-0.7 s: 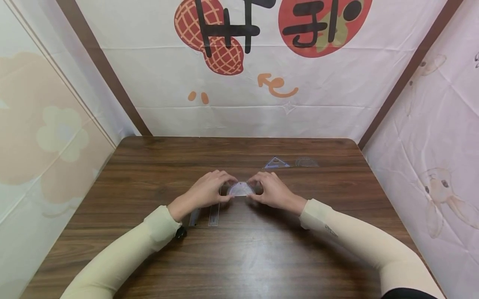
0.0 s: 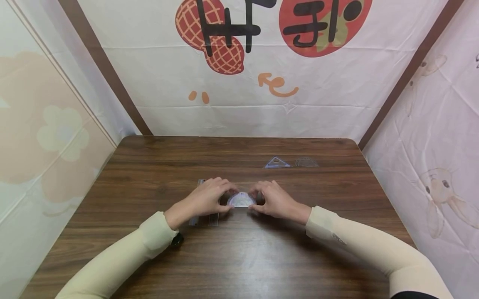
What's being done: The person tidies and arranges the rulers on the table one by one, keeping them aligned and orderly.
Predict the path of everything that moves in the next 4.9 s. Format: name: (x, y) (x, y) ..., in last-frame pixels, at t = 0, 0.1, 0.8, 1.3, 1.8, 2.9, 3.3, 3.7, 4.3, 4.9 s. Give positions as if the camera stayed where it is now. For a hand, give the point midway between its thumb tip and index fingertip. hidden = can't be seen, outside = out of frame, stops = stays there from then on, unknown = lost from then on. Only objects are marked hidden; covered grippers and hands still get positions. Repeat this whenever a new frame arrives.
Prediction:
purple-tinted protractor: (242, 200) (241, 202) (240, 211) (237, 216) (237, 217) (235, 217) (236, 217) stops
left hand: (227, 199) (226, 201) (225, 211) (223, 215) (223, 216) (221, 215) (222, 215) (231, 205) (247, 189) (266, 176)
right hand: (240, 202) (239, 204) (238, 214) (236, 218) (235, 219) (234, 219) (235, 218) (240, 211) (258, 194) (283, 182)

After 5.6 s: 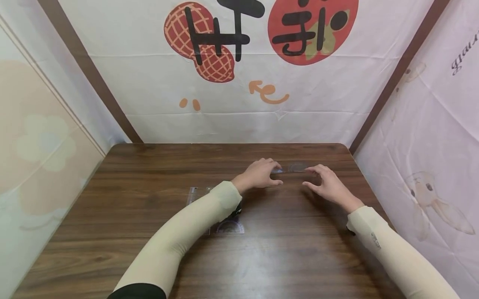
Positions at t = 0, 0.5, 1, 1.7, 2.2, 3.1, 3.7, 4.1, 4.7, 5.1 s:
clear gray protractor: (298, 167) (298, 167) (298, 167) (298, 166) (297, 166) (298, 167) (297, 168) (296, 170) (289, 174) (284, 178)
left hand: (272, 176) (279, 173) (281, 170) (283, 169) (283, 168) (283, 168) (284, 168) (282, 169) (275, 174) (269, 178)
right hand: (295, 177) (296, 172) (296, 169) (294, 167) (292, 168) (293, 169) (292, 170) (290, 172) (283, 176) (278, 181)

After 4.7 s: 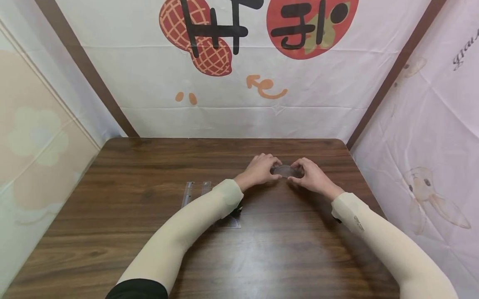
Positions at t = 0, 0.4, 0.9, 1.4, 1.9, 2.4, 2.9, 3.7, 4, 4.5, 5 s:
clear gray protractor: (286, 171) (281, 175) (274, 181) (269, 188) (267, 196) (263, 204) (260, 210) (258, 218) stops
left hand: (272, 171) (266, 174) (261, 182) (255, 188) (253, 196) (250, 204) (246, 211) (244, 219) stops
right hand: (281, 173) (275, 177) (270, 183) (265, 190) (262, 198) (260, 205) (256, 213) (256, 220) stops

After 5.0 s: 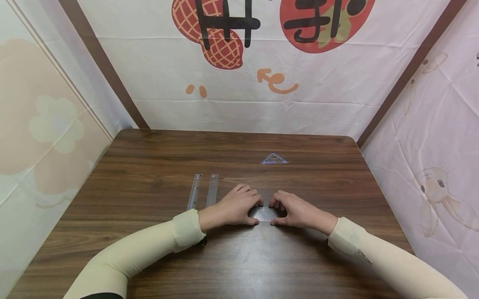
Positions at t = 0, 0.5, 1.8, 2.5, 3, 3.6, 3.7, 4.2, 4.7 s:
left hand: (250, 214) (253, 208) (259, 164) (260, 162) stops
right hand: (261, 215) (261, 210) (275, 169) (272, 163) stops

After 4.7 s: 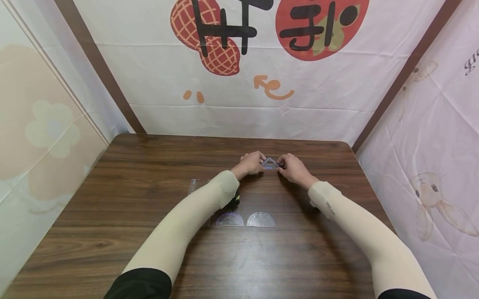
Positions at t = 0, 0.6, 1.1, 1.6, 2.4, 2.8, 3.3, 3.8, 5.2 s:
blue triangle ruler: (270, 164) (270, 164) (270, 165) (271, 169) (275, 177) (278, 183) (284, 192) (290, 200) (295, 216)
left hand: (256, 164) (256, 164) (256, 164) (258, 169) (262, 178) (265, 183) (271, 191) (276, 200) (281, 216)
right hand: (268, 167) (266, 167) (266, 169) (268, 172) (274, 181) (276, 186) (283, 195) (288, 203) (293, 219)

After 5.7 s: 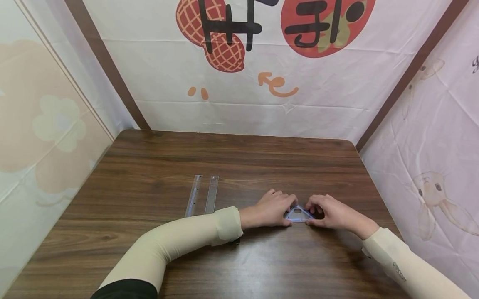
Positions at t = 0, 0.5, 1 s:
left hand: (285, 214) (284, 214) (273, 199)
right hand: (296, 217) (297, 216) (293, 204)

